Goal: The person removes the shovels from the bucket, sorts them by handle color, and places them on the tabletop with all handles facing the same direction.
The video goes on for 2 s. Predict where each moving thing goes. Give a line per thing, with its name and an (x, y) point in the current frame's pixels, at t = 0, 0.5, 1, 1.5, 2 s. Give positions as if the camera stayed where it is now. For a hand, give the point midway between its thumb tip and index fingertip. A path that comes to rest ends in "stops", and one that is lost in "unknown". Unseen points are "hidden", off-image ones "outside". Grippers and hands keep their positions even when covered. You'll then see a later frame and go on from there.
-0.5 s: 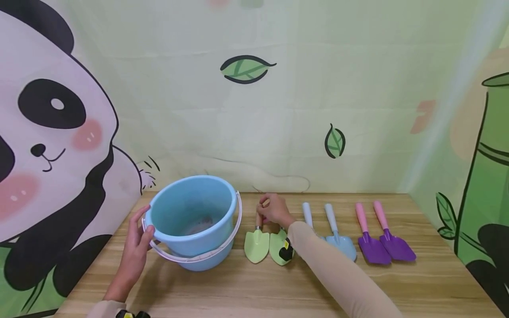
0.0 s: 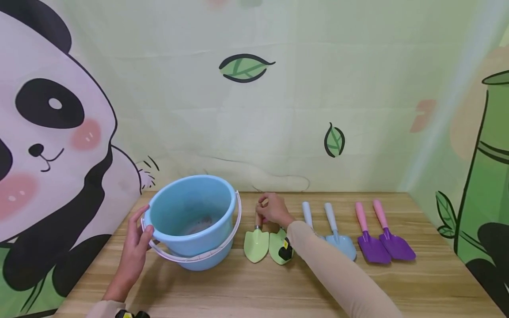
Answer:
right hand: (255, 203) (257, 197) (257, 193) (259, 192) (265, 195)

